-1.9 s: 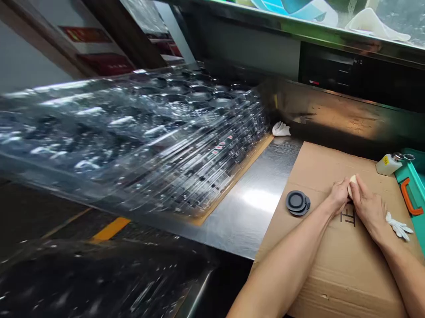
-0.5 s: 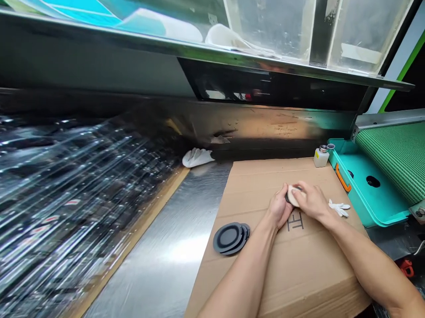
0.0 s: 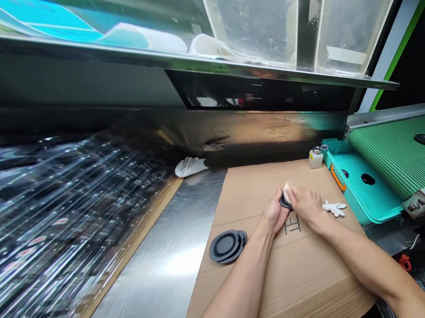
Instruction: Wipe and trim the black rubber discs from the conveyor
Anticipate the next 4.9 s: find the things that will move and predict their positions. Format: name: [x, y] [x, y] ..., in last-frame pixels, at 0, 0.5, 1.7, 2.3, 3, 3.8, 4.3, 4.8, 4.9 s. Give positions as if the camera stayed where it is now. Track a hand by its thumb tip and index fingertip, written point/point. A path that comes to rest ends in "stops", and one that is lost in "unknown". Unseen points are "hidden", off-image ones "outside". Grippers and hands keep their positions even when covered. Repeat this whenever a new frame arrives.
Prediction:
black rubber disc: [285, 202] [282, 202] [286, 198] [286, 193] [283, 201] [275, 189] [283, 194] [287, 199] [290, 200]
cream wiping sponge: [288, 192] [285, 199] [304, 180] stops
trimming knife wrapped in white cloth: [334, 208] [334, 208] [334, 208] [296, 192] [285, 191] [303, 207] [297, 188] stops
left hand: [282, 186]/[293, 186] [281, 188]/[291, 187] [279, 188]/[288, 186] [279, 184]/[288, 180] [283, 185]/[289, 182] [266, 182]/[282, 182] [269, 180]/[285, 182] [282, 184]/[293, 197] [283, 184]/[294, 199]
right hand: [290, 190]/[291, 181] [291, 191]/[293, 183] [302, 180]/[305, 178] [299, 195]/[296, 191] [288, 190]/[288, 189] [304, 186]/[306, 183] [297, 188]/[292, 190] [295, 190]/[292, 194] [294, 191]/[291, 195]

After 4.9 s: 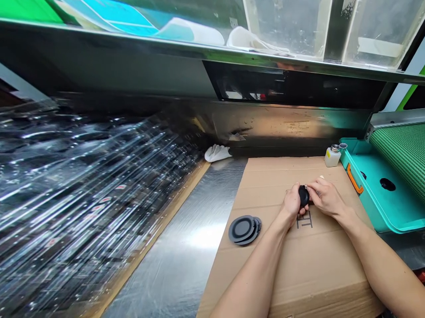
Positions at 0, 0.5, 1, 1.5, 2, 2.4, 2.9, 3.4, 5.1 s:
black rubber disc: [303, 196] [307, 200] [308, 202] [308, 200] [300, 191] [299, 191] [293, 185] [298, 189] [276, 180]
black rubber disc: outside outside outside outside outside outside outside outside [420, 152]
cream wiping sponge: [321, 178] [321, 178] [321, 178] [321, 178] [322, 181] [323, 184] [324, 187] [307, 179] hidden
trimming knife wrapped in white cloth: [310, 188] [312, 194] [312, 195] [312, 194] [320, 180] [320, 182] [346, 211] stops
left hand: [299, 180]/[308, 196] [305, 186]/[311, 205] [305, 188]/[311, 206] [305, 188]/[310, 207] [296, 185]/[309, 188] [294, 185]/[308, 187] [287, 177]/[295, 177] [293, 183]/[302, 181] [400, 158]/[396, 138]
right hand: [309, 189]/[305, 191] [312, 194]/[313, 200] [312, 194]/[312, 199] [311, 194]/[311, 198] [318, 181]/[315, 186] [316, 181]/[313, 185] [322, 181]/[326, 182] [299, 194]/[296, 189] [322, 187]/[319, 181]

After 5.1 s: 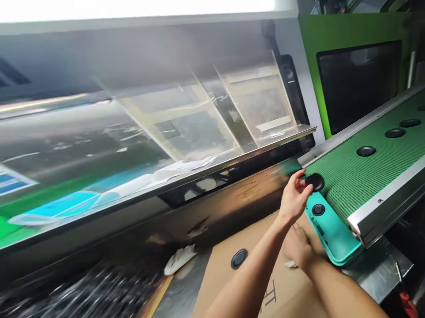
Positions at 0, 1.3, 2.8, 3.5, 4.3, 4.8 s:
black rubber disc: [315, 182] [258, 255] [252, 256] [257, 252] [260, 258] [258, 255]
cream wiping sponge: hidden [281, 240] [245, 255] [236, 274] [238, 253] [240, 262]
trimming knife wrapped in white cloth: [291, 264] [256, 269] [307, 262] stops
left hand: [312, 189]/[305, 173] [258, 252]/[262, 247] [250, 250]/[260, 240] [251, 250]/[260, 242] [253, 251]/[262, 241] [250, 253]/[258, 240]
right hand: [283, 241]/[282, 234] [260, 260]/[260, 266] [258, 260]/[251, 251] [256, 271]/[253, 263] [262, 248]/[260, 240] [261, 254]/[264, 249]

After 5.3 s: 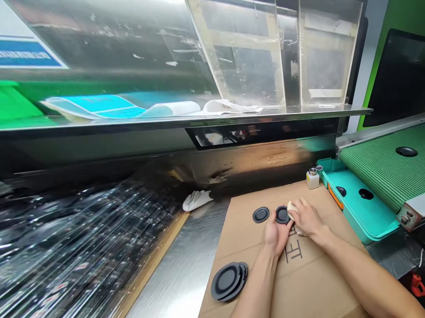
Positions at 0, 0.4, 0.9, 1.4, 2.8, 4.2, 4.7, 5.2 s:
black rubber disc: [283, 215] [275, 212] [280, 215] [293, 227] [295, 229] hidden [286, 221] [287, 222]
cream wiping sponge: [292, 208] [300, 212] [300, 212] [300, 212] [300, 212] [279, 218] [295, 213] [311, 204]
trimming knife wrapped in white cloth: [314, 232] [305, 232] [300, 209] [297, 216] [302, 217] [328, 234] stops
left hand: [275, 210]/[283, 204] [267, 208]/[276, 203] [271, 210]/[288, 210] [288, 208]/[300, 227] [295, 211]/[300, 234] [277, 209]/[287, 207] [281, 211]/[285, 206] [283, 210]/[285, 204]
right hand: [291, 212]/[290, 209] [304, 233]/[307, 232] [296, 211]/[296, 216] [295, 216]/[295, 219] [301, 221]/[303, 226] [285, 222]/[284, 220] [289, 226]/[290, 223] [307, 206]/[309, 207]

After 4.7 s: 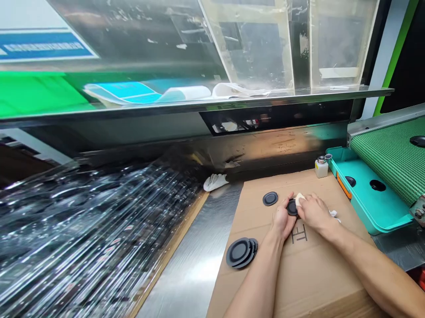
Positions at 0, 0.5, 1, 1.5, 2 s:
black rubber disc: [292, 208] [293, 208] [282, 242] [223, 262] [244, 251]
cream wiping sponge: [299, 200] [314, 192] stops
left hand: [288, 198]/[292, 193] [289, 197]/[292, 191] [295, 253]/[264, 224] [215, 250]/[221, 251] [245, 238]/[241, 230]
right hand: [295, 212]/[296, 210] [313, 195]/[316, 195] stops

